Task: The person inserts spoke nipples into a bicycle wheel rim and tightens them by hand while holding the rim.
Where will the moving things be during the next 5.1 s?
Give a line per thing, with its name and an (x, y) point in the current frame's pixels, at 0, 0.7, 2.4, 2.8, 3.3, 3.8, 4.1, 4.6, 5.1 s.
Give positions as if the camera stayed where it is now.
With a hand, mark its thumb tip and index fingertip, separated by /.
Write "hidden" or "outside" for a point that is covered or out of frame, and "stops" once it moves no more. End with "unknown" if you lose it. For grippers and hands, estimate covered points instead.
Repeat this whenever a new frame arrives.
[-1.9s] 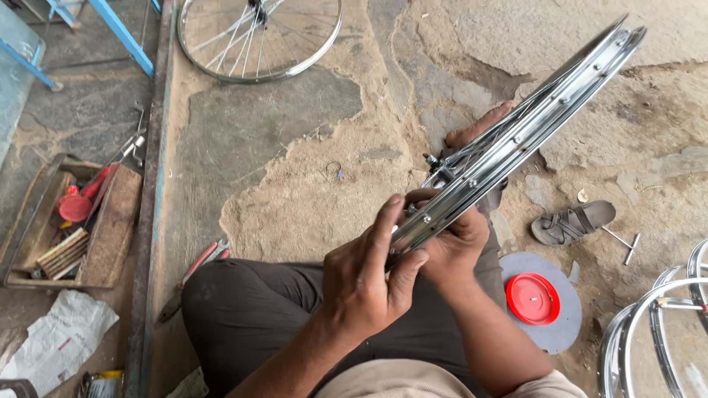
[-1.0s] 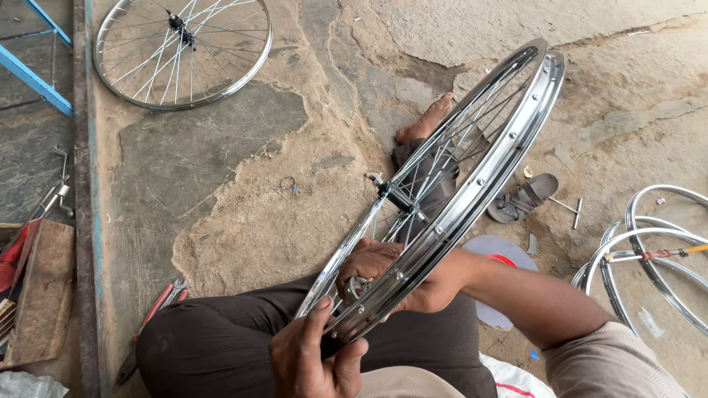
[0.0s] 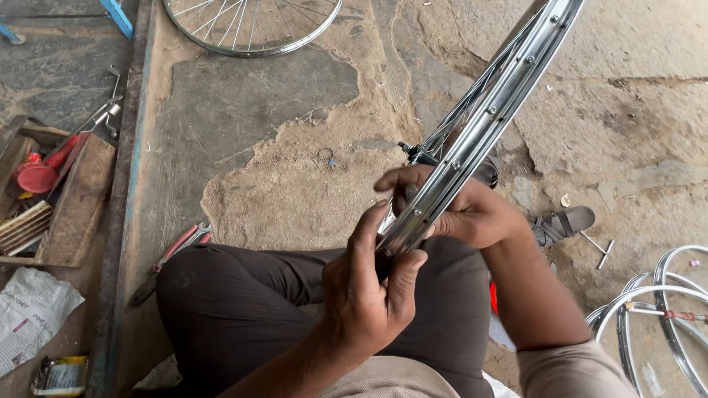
chrome spoked bicycle wheel: (470, 138) (476, 126) (383, 185) (446, 159) (460, 161) (459, 157) (467, 159) (424, 164) (461, 174)
round metal spoke wrench: (410, 193) hidden hidden (366, 153) (366, 167) (368, 142) (367, 154) (428, 159) hidden
left hand: (420, 252)/(380, 201) (382, 230)/(395, 187) (349, 202)/(336, 160) (342, 198)/(345, 150) (359, 197)/(358, 158) (348, 184)/(338, 148) (355, 202)/(349, 160) (406, 208)/(408, 176) (433, 251)/(402, 193)
right hand: (431, 227)/(405, 185) (421, 181)/(418, 156) (426, 153)/(435, 162) (362, 155)/(368, 132) (356, 162)/(374, 133) (363, 162)/(372, 131) (364, 195)/(375, 151) (384, 186)/(399, 165) (424, 196)/(433, 176)

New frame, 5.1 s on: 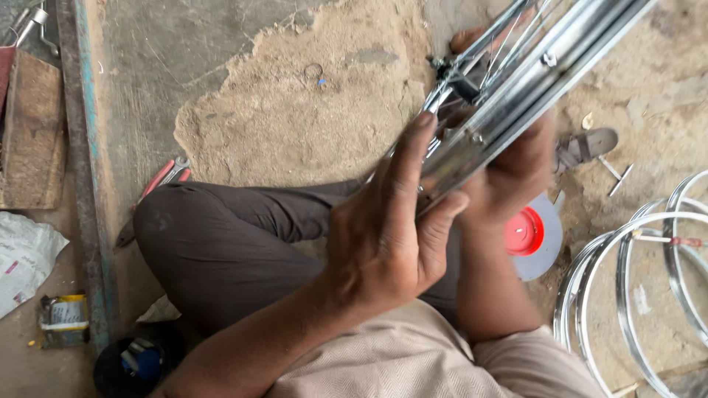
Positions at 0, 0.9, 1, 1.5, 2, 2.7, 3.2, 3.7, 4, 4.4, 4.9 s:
chrome spoked bicycle wheel: (498, 94) (526, 49) (530, 35) (538, 55) (594, 17) (590, 25) (620, 17) (610, 44) (600, 48) (583, 51) (567, 48)
left hand: (450, 204)/(409, 126) (409, 205)/(430, 155) (417, 203)/(437, 143) (430, 175)/(438, 97) (437, 180)/(450, 110) (434, 177)/(445, 110) (462, 195)/(459, 114) (477, 207)/(436, 113) (470, 207)/(451, 134) (430, 209)/(466, 158) (428, 196)/(433, 141)
right hand: (438, 127)/(452, 96) (487, 88)/(474, 68) (501, 48)/(477, 40) (425, 122)/(422, 101) (450, 79)/(421, 71) (411, 142)/(419, 87) (473, 151)/(471, 132) (471, 154)/(448, 112) (463, 100)/(491, 92) (543, 65)/(535, 46) (444, 115)/(439, 112)

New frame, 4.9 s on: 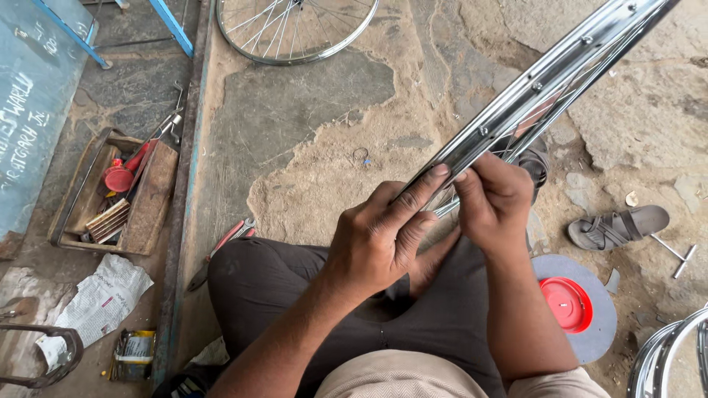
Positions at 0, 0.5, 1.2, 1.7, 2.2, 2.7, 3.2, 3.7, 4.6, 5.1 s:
chrome spoked bicycle wheel: (520, 111) (528, 96) (498, 126) (487, 133) (521, 145) (503, 165) (518, 140) (502, 158) (516, 154) (513, 157)
round metal spoke wrench: hidden hidden hidden hidden hidden (447, 155) (476, 136) (408, 157) (408, 162) (419, 160)
left hand: (435, 212)/(436, 169) (437, 217)/(440, 168) (415, 227)/(385, 164) (435, 241)/(402, 176) (426, 242)/(399, 177) (405, 197)/(379, 136) (404, 193)/(399, 155) (385, 187)/(388, 157) (387, 189)/(395, 160) (406, 181)/(404, 150)
right hand: (455, 165)/(452, 163) (433, 189)/(432, 164) (448, 214)/(434, 210) (430, 210)/(422, 175) (464, 227)/(438, 220) (431, 169)/(447, 137) (476, 144)/(484, 124) (413, 168)/(404, 150) (393, 200)/(382, 185) (392, 207)/(388, 172)

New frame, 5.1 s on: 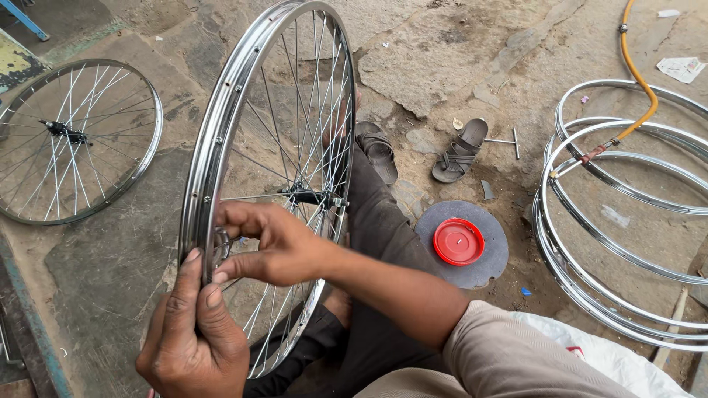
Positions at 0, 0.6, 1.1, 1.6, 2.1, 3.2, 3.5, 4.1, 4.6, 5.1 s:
chrome spoked bicycle wheel: (293, 190) (288, 189) (300, 167) (297, 188) (298, 187) (291, 188) (294, 195) (289, 193) (289, 193) (270, 174)
round metal spoke wrench: (221, 243) (234, 255) (274, 196) (245, 252) (254, 256) (222, 263) (245, 270) (234, 265) (240, 251) (256, 193)
left hand: (211, 277)/(194, 250) (224, 286)/(153, 259) (248, 281)/(214, 243) (234, 295)/(216, 259) (245, 299)/(226, 262) (209, 298)/(190, 261) (235, 307)/(211, 273) (229, 302)/(204, 272) (230, 297)/(204, 265) (215, 294)/(179, 249)
right hand: (222, 304)/(200, 273) (238, 280)/(234, 283) (265, 218)/(273, 173) (249, 243)/(232, 261) (249, 282)/(239, 235) (229, 280)/(222, 287) (230, 263)/(251, 253) (217, 264)/(217, 229) (217, 270)/(227, 245) (260, 205)/(254, 188)

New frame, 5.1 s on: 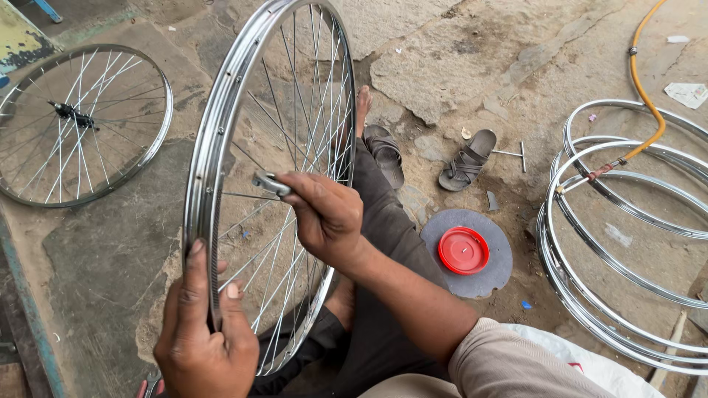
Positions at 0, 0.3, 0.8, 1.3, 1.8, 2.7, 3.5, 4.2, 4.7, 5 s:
chrome spoked bicycle wheel: (288, 166) (286, 191) (285, 189) (284, 190) (303, 194) (307, 191) (312, 173) (295, 188) stops
round metal spoke wrench: (272, 185) (240, 224) (225, 213) (215, 237) (242, 241) (259, 226) (278, 192) (259, 224) (251, 243) (252, 247)
left hand: (225, 284)/(193, 236) (223, 282)/(184, 237) (211, 274)/(180, 234) (209, 282)/(181, 240) (234, 280)/(210, 239) (257, 280)/(235, 238) (272, 284)/(241, 243) (253, 287)/(213, 246) (249, 293)/(222, 254) (248, 297)/(222, 257)
right hand: (276, 197)/(271, 179) (250, 232)/(244, 210) (245, 226)/(236, 203) (237, 246)/(215, 228) (221, 246)/(211, 223) (242, 281)/(222, 229) (256, 208)/(266, 189) (273, 222)/(266, 205) (261, 237)/(238, 221) (261, 258)/(238, 235)

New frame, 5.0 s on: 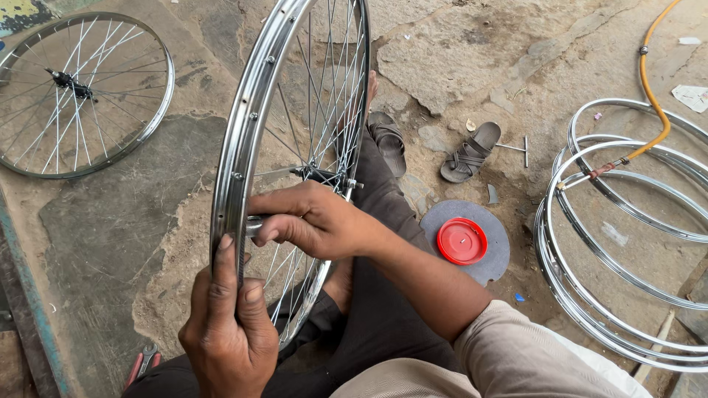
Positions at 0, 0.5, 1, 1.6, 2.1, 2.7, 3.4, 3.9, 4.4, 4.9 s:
chrome spoked bicycle wheel: (304, 168) (316, 173) (319, 173) (320, 173) (311, 169) (318, 169) (310, 172) (308, 163) (310, 167) (309, 173)
round metal spoke wrench: (256, 226) (271, 242) (268, 231) (266, 238) (270, 222) (264, 234) (247, 219) (259, 213) (270, 208) (255, 225)
left hand: (249, 277)/(223, 235) (255, 291)/(234, 253) (251, 282)/(230, 243) (257, 280)/(236, 238) (250, 273)/(229, 234) (246, 282)/(231, 243) (235, 267)/(215, 228) (252, 263)/(222, 216) (257, 276)/(225, 229) (248, 277)/(225, 231)
right hand: (265, 236)/(241, 213) (293, 248)/(277, 247) (243, 253)/(258, 223) (254, 232)/(251, 215) (238, 231)/(249, 215) (247, 227)/(232, 209) (236, 252)/(239, 189) (294, 217)/(278, 196) (274, 198)/(262, 186) (253, 199)/(220, 224)

